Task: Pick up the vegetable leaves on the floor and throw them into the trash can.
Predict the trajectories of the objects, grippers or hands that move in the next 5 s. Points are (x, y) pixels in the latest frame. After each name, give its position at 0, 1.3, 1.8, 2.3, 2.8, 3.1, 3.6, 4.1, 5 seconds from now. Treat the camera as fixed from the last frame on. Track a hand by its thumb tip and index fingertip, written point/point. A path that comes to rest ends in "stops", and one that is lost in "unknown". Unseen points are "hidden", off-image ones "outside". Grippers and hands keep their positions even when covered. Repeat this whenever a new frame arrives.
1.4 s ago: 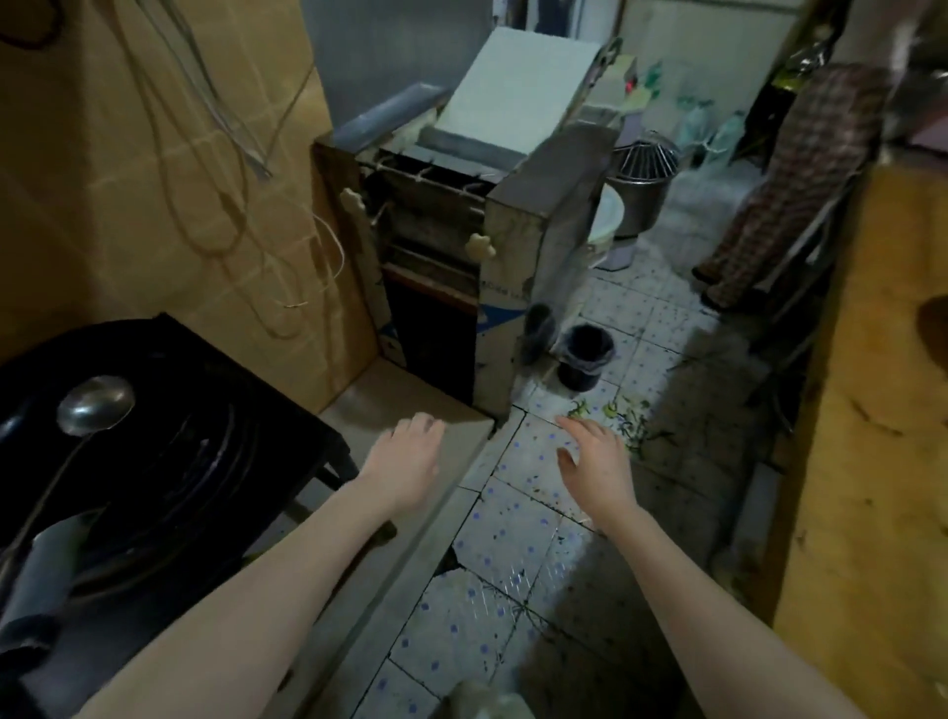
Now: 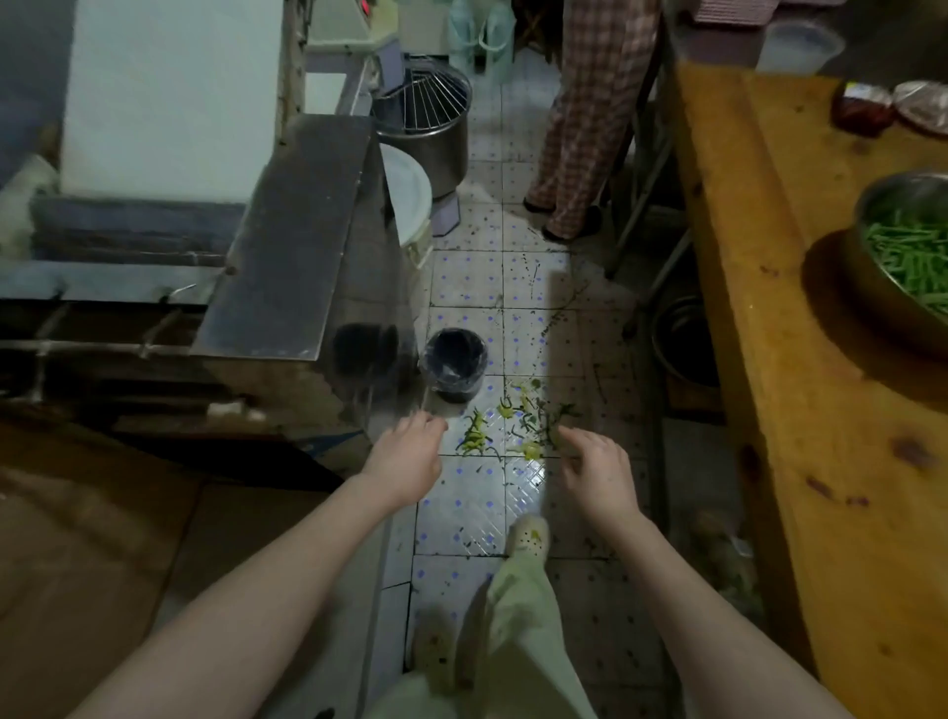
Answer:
yellow-green leaf with green beans: (472, 442) (472, 442) (472, 442) (472, 442) (482, 435) (478, 434) (460, 428) (453, 434) (448, 436)
left hand: (434, 450)/(442, 420) (473, 409)/(477, 395) (464, 434)/(468, 420) (473, 440)/(473, 422) (476, 442)/(479, 432) (470, 438)/(473, 434) (454, 433)/(456, 429) (446, 440)/(446, 436) (441, 446)/(442, 445)
right hand: (570, 464)/(558, 426) (535, 405)/(529, 389) (527, 439)/(521, 425) (524, 449)/(518, 432) (520, 445)/(516, 431) (520, 445)/(516, 432) (496, 437)/(490, 427) (467, 428)/(472, 413) (479, 426)/(473, 425)

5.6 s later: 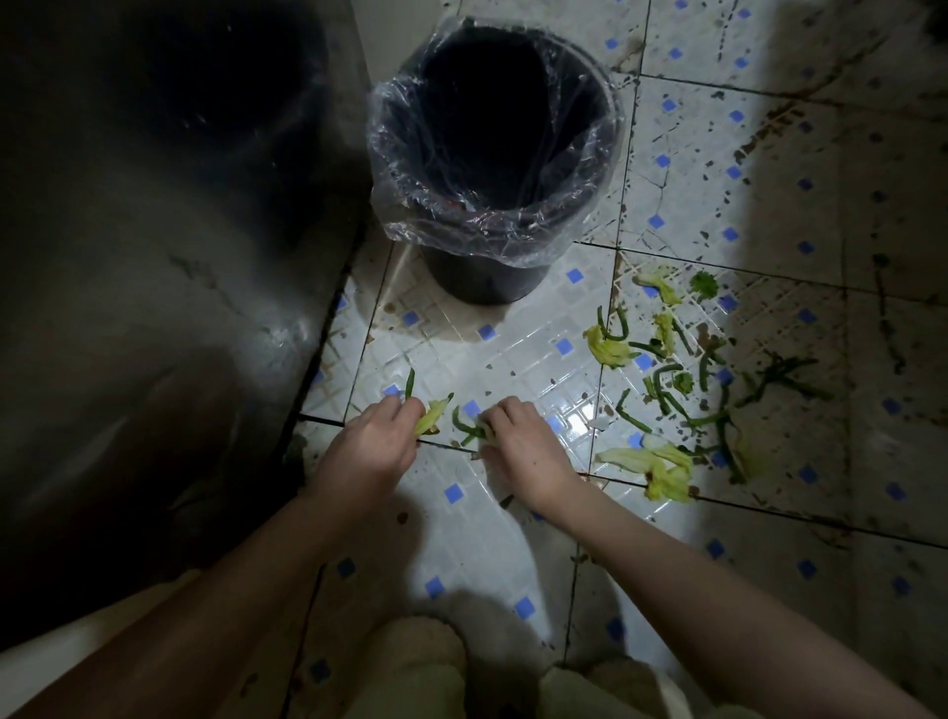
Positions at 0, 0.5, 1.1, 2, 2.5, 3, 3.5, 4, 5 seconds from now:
yellow-green leaf with green beans: (430, 417) (443, 417) (473, 412) (475, 385) (505, 268) (515, 136) (472, 213) stops
bunch of curved green beans and leaf scrap: (471, 427) (490, 426) (540, 442) (555, 412) (606, 276) (620, 103) (551, 73) hidden hidden
left hand: (405, 440)/(412, 430) (425, 429)/(432, 413) (461, 424)/(465, 408) (458, 405)/(466, 388) (473, 293)/(484, 266) (466, 137)/(494, 91) (469, 159)/(451, 106) (416, 166)/(396, 119) (610, 301)/(645, 251)
right hand: (492, 447)/(486, 421) (524, 437)/(500, 414) (569, 458)/(552, 431) (594, 430)/(571, 407) (655, 302)/(625, 284) (687, 123)/(648, 89) (599, 110)/(577, 64) (530, 148)/(527, 92) (809, 303)/(805, 280)

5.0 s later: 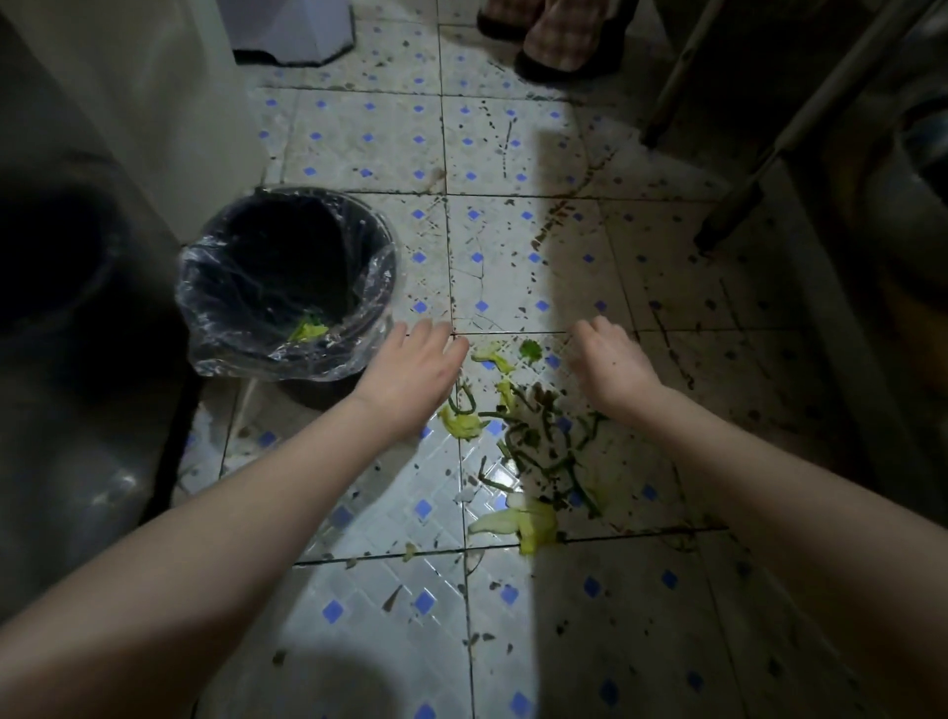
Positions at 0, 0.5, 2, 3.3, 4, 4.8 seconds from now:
crumpled yellow leaf with beans: (461, 421) (461, 421) (507, 420) (458, 396) (453, 404) (436, 418)
bunch of narrow yellow leaf and green sprigs: (493, 359) (493, 359) (493, 359) (487, 364) (507, 358) (497, 388)
left hand: (434, 387)/(451, 341) (465, 419)/(480, 371) (479, 423)/(513, 392) (417, 405)/(455, 378) (413, 413)/(449, 389) (399, 423)/(428, 406)
right hand: (583, 356)/(578, 339) (591, 387)/(575, 351) (585, 400)/(570, 390) (513, 366)/(496, 355) (532, 361)/(517, 359) (513, 389)/(504, 383)

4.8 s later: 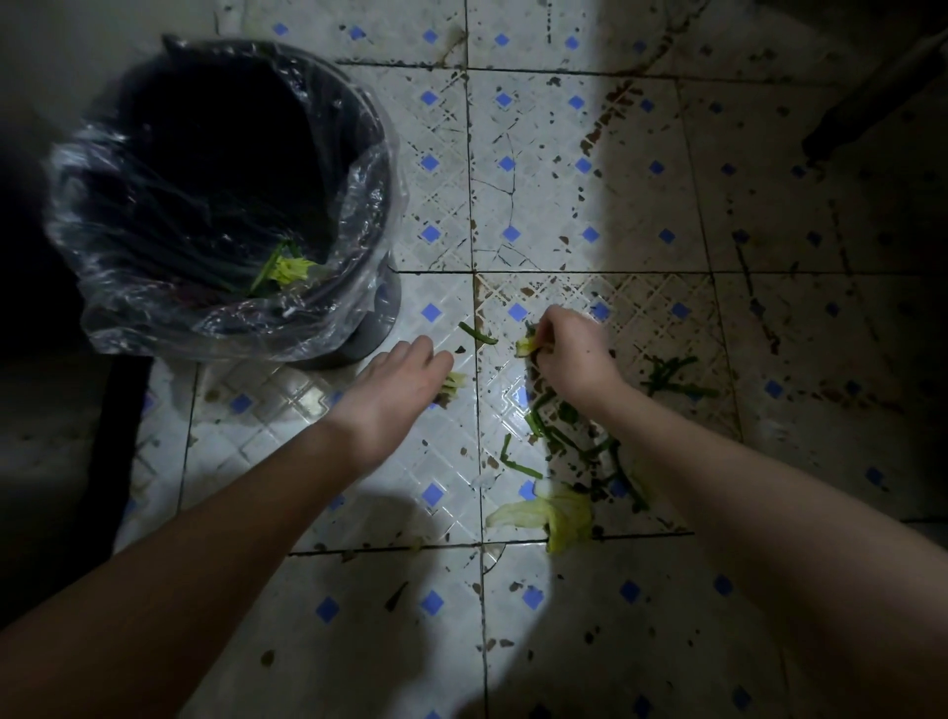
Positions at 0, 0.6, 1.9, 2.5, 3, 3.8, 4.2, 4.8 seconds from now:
crumpled yellow leaf with beans: (449, 385) (423, 395) (463, 389) (477, 402) (475, 396) (494, 336) (339, 214) hidden
bunch of narrow yellow leaf and green sprigs: (527, 345) (455, 336) (559, 354) (572, 388) (578, 384) (592, 309) (549, 249) (339, 200)
left hand: (403, 391)/(439, 372) (367, 400)/(413, 376) (416, 391)/(454, 367) (427, 411)/(471, 381) (416, 418)/(472, 375) (407, 358)/(479, 294) (244, 271)/(288, 172) (117, 304)/(151, 190)
right hand: (548, 348)/(537, 340) (453, 345)/(457, 322) (576, 361)/(569, 344) (586, 394)/(579, 370) (596, 392)/(576, 373) (614, 310)/(585, 294) (580, 247)/(545, 235) (372, 200)/(342, 188)

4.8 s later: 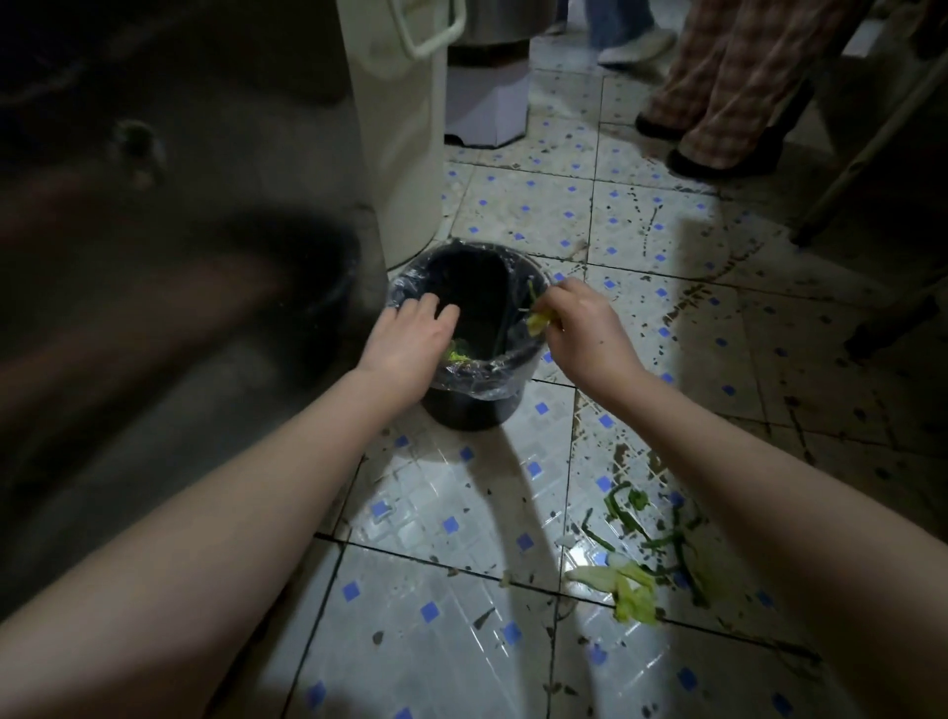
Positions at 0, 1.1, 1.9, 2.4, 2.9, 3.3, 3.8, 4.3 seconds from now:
bunch of dark green beans: hidden hidden hidden hidden hidden (719, 491) (712, 500) (706, 512)
left hand: (415, 349)/(450, 301) (497, 347)/(526, 295) (564, 424)/(595, 390) (546, 425)/(575, 403) (550, 428)/(584, 407) (579, 445)/(611, 424) (583, 458)/(610, 439) (590, 469)/(619, 444)
right hand: (556, 321)/(541, 314) (634, 350)/(598, 312) (690, 432)/(659, 400) (655, 424)/(639, 404) (670, 417)/(658, 415) (735, 472)/(717, 468) (723, 498)/(713, 472) (732, 515)/(716, 510)

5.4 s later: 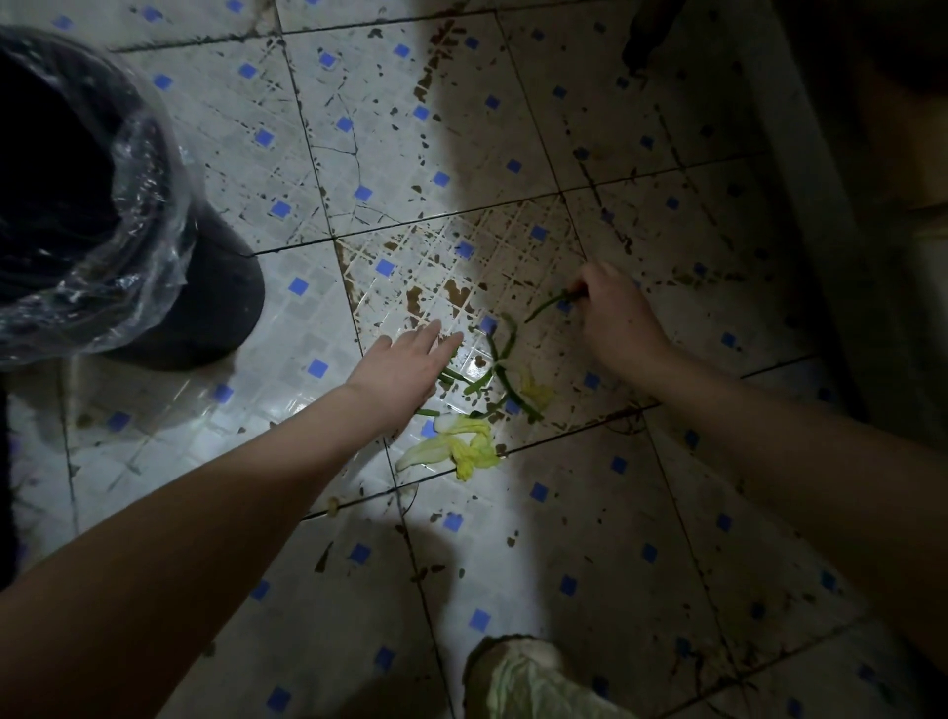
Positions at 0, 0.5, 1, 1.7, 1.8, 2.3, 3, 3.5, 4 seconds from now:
bunch of dark green beans: (560, 301) (539, 310) (527, 292) (403, 220) (370, 210) outside outside hidden hidden
green beans with small leaf: (456, 377) (458, 383) (440, 341) (181, 178) (101, 181) outside hidden hidden hidden
left hand: (425, 377)/(458, 320) (406, 375)/(438, 365) (374, 344)/(417, 322) (91, 247)/(73, 165) outside outside outside outside outside
right hand: (591, 297)/(571, 292) (570, 315)/(545, 307) (560, 298)/(538, 288) (446, 206)/(416, 201) (403, 194)/(378, 193) (22, 14)/outside outside outside (116, 159)/(122, 102)

